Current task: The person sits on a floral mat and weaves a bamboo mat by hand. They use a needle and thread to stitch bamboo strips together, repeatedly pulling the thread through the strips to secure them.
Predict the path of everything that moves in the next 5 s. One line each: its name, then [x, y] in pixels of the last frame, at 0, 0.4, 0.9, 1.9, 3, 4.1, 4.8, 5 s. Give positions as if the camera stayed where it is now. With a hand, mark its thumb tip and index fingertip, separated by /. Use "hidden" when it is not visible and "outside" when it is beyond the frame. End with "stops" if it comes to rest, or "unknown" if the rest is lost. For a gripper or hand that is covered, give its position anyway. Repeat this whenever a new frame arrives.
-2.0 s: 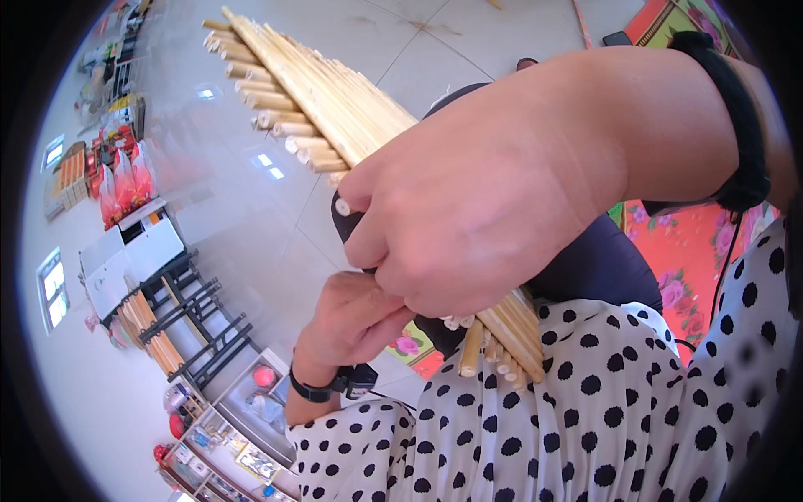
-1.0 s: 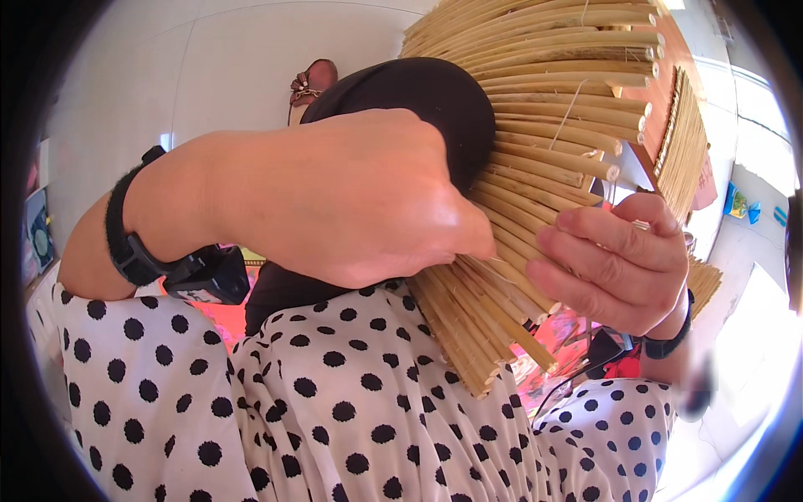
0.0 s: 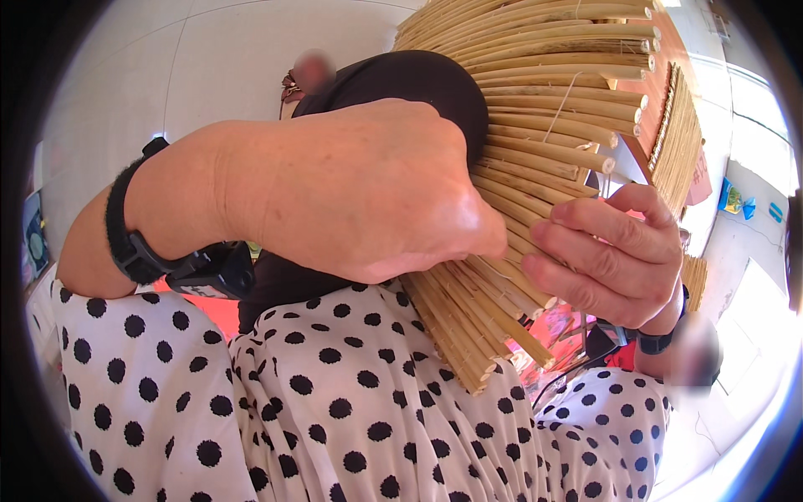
bamboo stick mat: [540, 123] [541, 119] [539, 121] [527, 67] [543, 47] [549, 55] [479, 66] [513, 81]
left hand: [425, 244]/[471, 242] [425, 240]/[476, 242] [419, 237]/[473, 241] [374, 189]/[395, 187] [353, 186]/[378, 183] [373, 197]/[421, 193] [381, 199]/[420, 185] [395, 208]/[424, 192]
right hand: [550, 262]/[536, 257] [551, 259]/[538, 254] [552, 256]/[538, 254] [501, 228]/[527, 222] [509, 203]/[533, 200] [507, 200]/[523, 193] [526, 233]/[535, 213] [488, 279]/[494, 262]

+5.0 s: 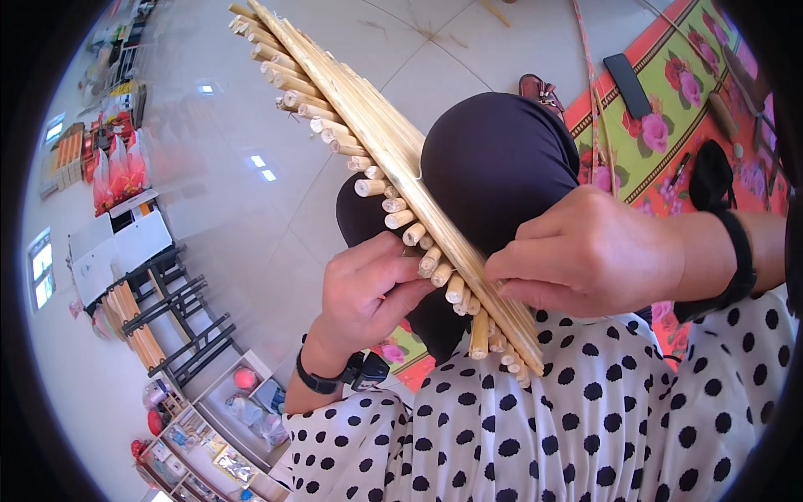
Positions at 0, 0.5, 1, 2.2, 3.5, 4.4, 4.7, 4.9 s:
bamboo stick mat: [383, 151] [373, 153] [399, 160] [410, 160] [423, 143] [417, 150] stops
needle with white thread: hidden hidden hidden [429, 276] [471, 264] hidden hidden hidden
left hand: [430, 283]/[423, 268] [437, 273]/[427, 272] [448, 277]/[432, 276] [412, 282]/[401, 278] [446, 270]/[435, 261] [440, 294]/[426, 294] [443, 285]/[446, 272] [443, 283]/[446, 269]
right hand: [516, 288]/[505, 274] [478, 258]/[443, 269] [503, 266]/[485, 270] [525, 251]/[508, 260] [510, 249]/[548, 254] [510, 258]/[561, 286] stops

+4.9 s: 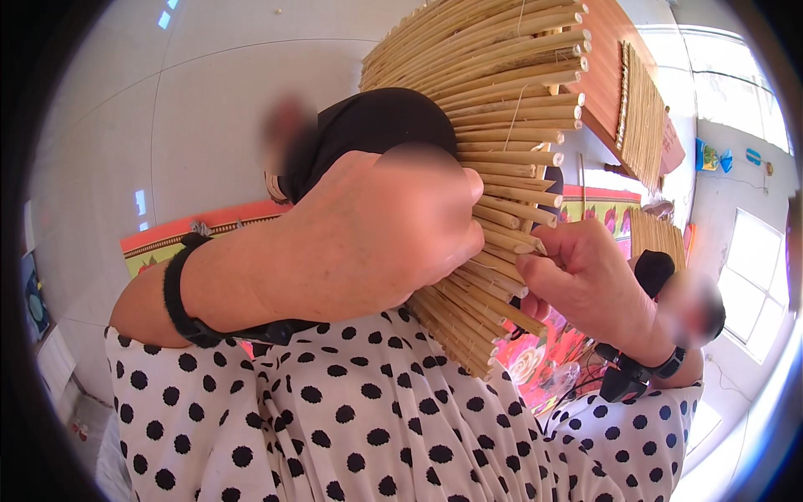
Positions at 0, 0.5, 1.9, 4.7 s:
bamboo stick mat: [504, 136] [505, 136] [498, 130] [487, 79]
left hand: [430, 244]/[453, 234] [436, 249]/[459, 234] [420, 245]/[423, 234] [179, 307]/[175, 277]
right hand: [516, 256]/[529, 296] [514, 257]/[524, 294] [516, 257]/[535, 280] [448, 283]/[429, 276]

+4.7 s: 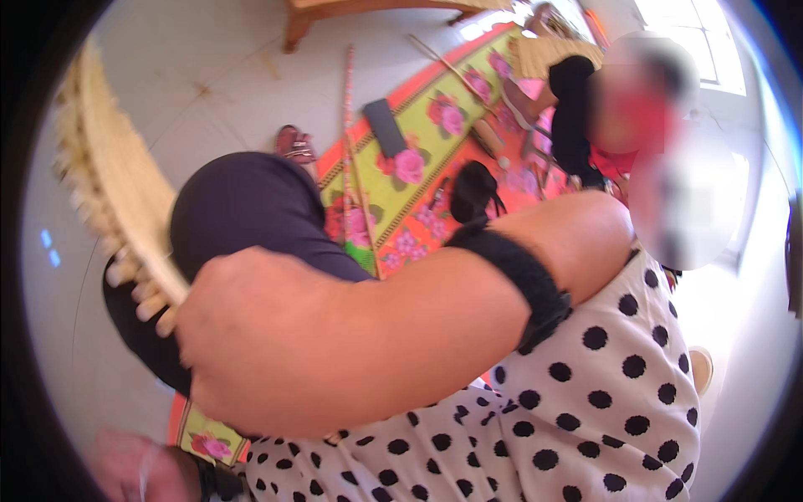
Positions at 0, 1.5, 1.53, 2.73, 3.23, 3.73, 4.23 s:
bamboo stick mat: [132, 213] [180, 216] [179, 215] [184, 217] [181, 215] [165, 216] [160, 212]
needle with white thread: hidden hidden hidden [233, 340] [238, 335] [225, 341] [211, 352]
right hand: [238, 384]/[243, 372] [281, 316]/[326, 317] [280, 317]/[325, 317] [279, 307]/[312, 302] [266, 321]/[307, 309] [260, 332]/[288, 322] [261, 347]/[272, 345]

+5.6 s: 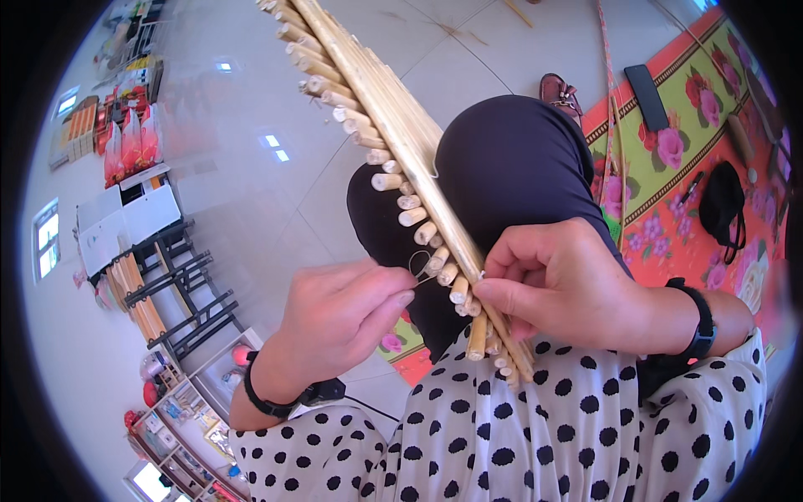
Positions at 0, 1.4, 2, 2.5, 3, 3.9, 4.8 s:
needle with white thread: [420, 281] [455, 281] [436, 282] [426, 284] [426, 282] [427, 280] [416, 286]
left hand: [404, 293]/[408, 285] [433, 291]/[439, 283] [421, 293]/[422, 289] [405, 297]/[410, 293] [402, 294]/[421, 277] [401, 290]/[418, 277] [395, 292]/[404, 287]
right hand: [482, 287]/[495, 294] [503, 306]/[482, 247] [499, 315]/[470, 252] [499, 318]/[470, 251] [496, 316]/[469, 256] [493, 315]/[479, 277] [491, 313]/[482, 278]

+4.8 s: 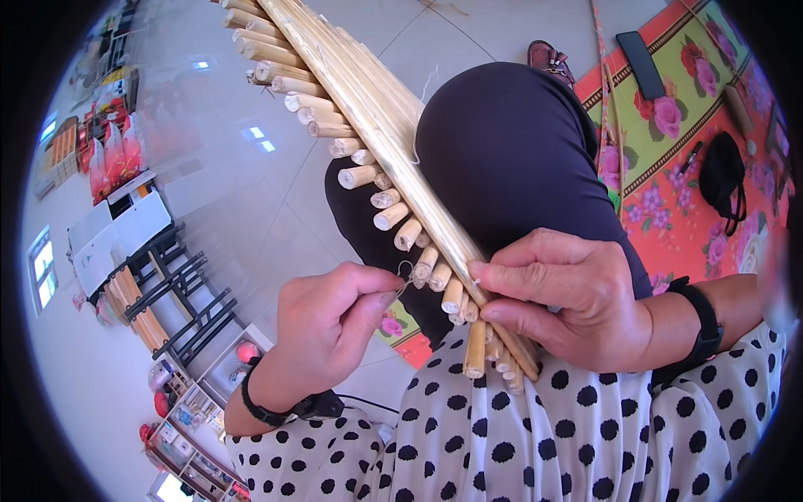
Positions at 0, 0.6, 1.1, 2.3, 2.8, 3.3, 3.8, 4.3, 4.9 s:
bamboo stick mat: [374, 136] [376, 134] hidden [384, 143] [381, 147] [379, 145] [393, 135] [445, 162] [262, 116]
needle with white thread: [405, 286] [409, 276] [410, 270] [466, 238] [483, 232] [491, 226] [501, 205] [534, 149] hidden
left hand: [384, 292]/[393, 286] [386, 287]/[396, 282] [397, 282]/[398, 287] [404, 271]/[389, 281] [408, 267]/[401, 281] [410, 275]/[402, 270] [338, 245]/[322, 181] [404, 87]/[425, 67] [193, 126]/[170, 132]

